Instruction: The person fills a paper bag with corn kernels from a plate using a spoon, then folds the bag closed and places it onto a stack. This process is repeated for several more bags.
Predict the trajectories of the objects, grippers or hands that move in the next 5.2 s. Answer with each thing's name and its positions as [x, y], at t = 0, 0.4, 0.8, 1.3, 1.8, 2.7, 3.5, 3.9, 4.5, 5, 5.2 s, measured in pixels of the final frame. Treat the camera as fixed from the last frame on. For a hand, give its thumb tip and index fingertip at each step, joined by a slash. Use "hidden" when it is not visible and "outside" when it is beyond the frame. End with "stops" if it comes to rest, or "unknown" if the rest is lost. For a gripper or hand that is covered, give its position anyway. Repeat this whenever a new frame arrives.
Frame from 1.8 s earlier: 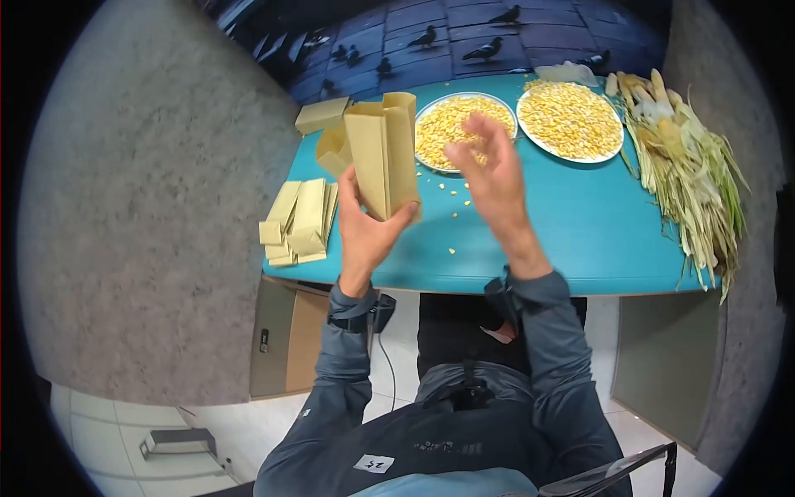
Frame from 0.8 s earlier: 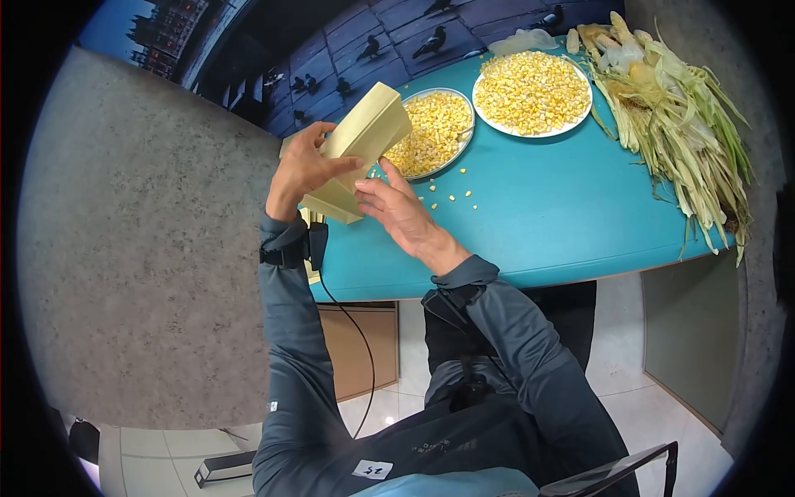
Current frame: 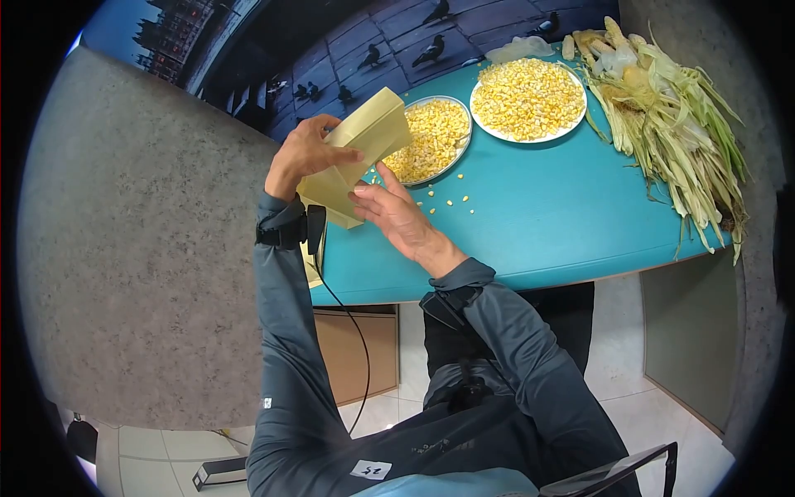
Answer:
left hand: [354, 155]/[338, 129] [354, 152]/[334, 126] [357, 146]/[335, 120] [355, 143]/[336, 118] [360, 154]/[343, 126] [360, 142]/[347, 111] [354, 126]/[332, 109] [351, 129]/[332, 115] [352, 127]/[330, 117] [346, 125]/[330, 120] [350, 128]/[334, 124]
right hand: [361, 187]/[371, 162] [359, 191]/[373, 165] [365, 195]/[376, 171] [363, 191]/[372, 168] [359, 179]/[358, 151] [369, 174]/[372, 142] [373, 167]/[371, 138] [374, 167]/[371, 139] [371, 159]/[370, 129] [374, 154]/[373, 135] [378, 145]/[375, 132]

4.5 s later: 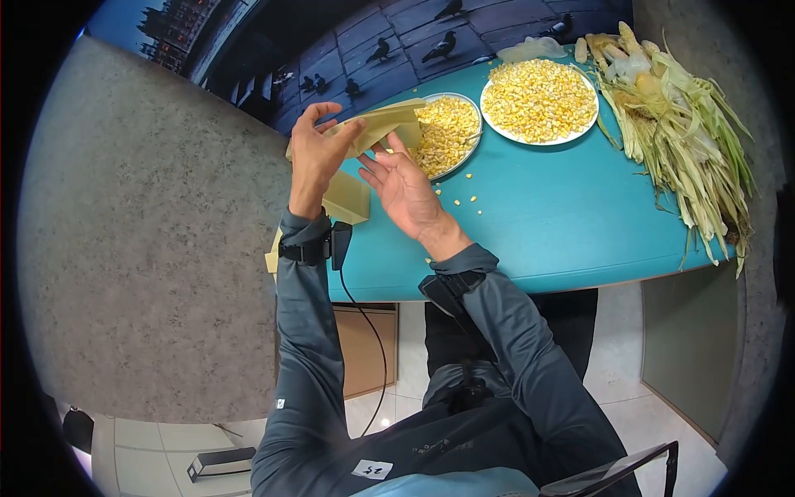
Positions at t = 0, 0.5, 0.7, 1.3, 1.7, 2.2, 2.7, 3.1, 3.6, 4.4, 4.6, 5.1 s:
brown paper bag: [378, 128] [380, 126] [380, 126] [381, 121] [372, 126] [368, 122] [365, 135] [366, 144] [412, 204] [435, 224] [357, 223] [298, 241]
left hand: [360, 122]/[338, 111] [355, 119]/[338, 114] [358, 122]/[342, 118] [357, 117]/[343, 117] [354, 106]/[336, 107] [348, 108]/[329, 109] [345, 122]/[328, 124] [344, 138]/[332, 142] [395, 256]/[356, 245] [389, 273]/[383, 267] [333, 286]/[325, 280] [280, 257]/[278, 259]
right hand: [380, 156]/[379, 125] [383, 151]/[382, 131] [387, 141]/[384, 128] [387, 140]/[383, 132] [384, 157]/[382, 145] [387, 175]/[389, 158] [389, 193]/[389, 176] [396, 194]/[388, 178] [414, 246]/[421, 218] [405, 280]/[423, 241] [374, 280]/[389, 238] [362, 259]/[371, 237]

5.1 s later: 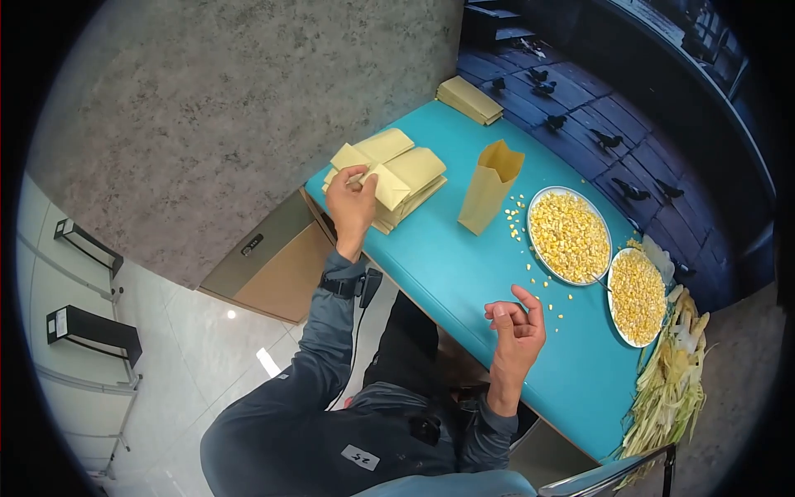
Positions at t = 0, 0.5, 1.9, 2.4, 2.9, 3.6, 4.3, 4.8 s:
brown paper bag: [491, 188] [491, 188] [527, 214] [535, 208] [534, 199] [549, 196] [563, 191] [564, 192]
left hand: [379, 177]/[370, 172] [424, 217]/[407, 187] [534, 276]/[537, 216] [539, 257]/[552, 202] [549, 238]/[552, 185] [574, 226]/[569, 169] [592, 222]/[585, 171] [595, 222]/[591, 175]
right hand: [498, 304]/[511, 289] [505, 259]/[524, 232] [552, 262]/[545, 241] [557, 247]/[539, 221] [557, 244]/[538, 223] [577, 253]/[561, 226] [586, 259]/[575, 226] [589, 264]/[578, 228]

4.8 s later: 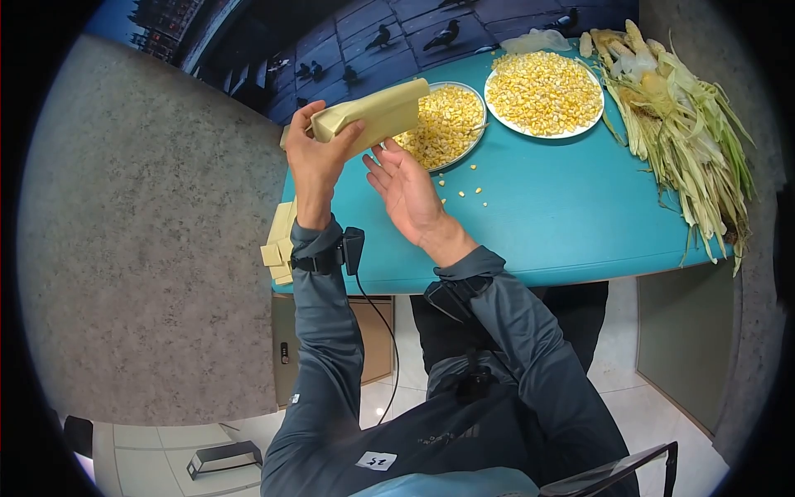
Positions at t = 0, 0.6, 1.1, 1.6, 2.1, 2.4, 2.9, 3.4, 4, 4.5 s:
brown paper bag: [370, 118] [373, 114] [370, 111] [368, 111] [368, 106] [369, 107] [365, 108] [371, 137] [375, 189] [332, 212]
left hand: [359, 123]/[324, 106] [361, 115]/[324, 99] [361, 112]/[324, 99] [358, 112]/[320, 98] [358, 105]/[323, 99] [360, 104]/[323, 94] [354, 105]/[322, 96] [362, 152]/[333, 143] [355, 224]/[337, 210] [312, 251]/[315, 230]

